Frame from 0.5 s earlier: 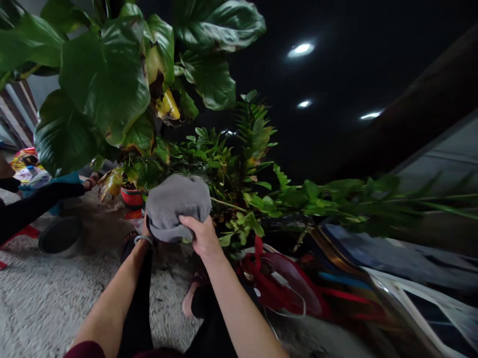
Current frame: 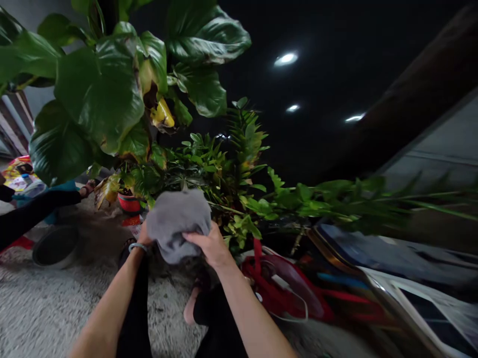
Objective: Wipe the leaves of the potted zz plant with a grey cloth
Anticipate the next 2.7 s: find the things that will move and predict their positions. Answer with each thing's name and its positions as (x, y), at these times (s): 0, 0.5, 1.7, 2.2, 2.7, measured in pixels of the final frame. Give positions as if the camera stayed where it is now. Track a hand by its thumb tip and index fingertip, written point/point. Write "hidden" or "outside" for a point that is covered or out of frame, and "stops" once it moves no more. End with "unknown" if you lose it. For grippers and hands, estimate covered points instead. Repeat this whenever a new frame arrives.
grey cloth: (178, 225) (178, 225) (201, 203) (194, 199) (182, 215)
right hand: (180, 233)/(183, 223) (182, 236)/(186, 223) (201, 216)/(204, 215) (191, 214)/(193, 210) (181, 233)/(184, 222)

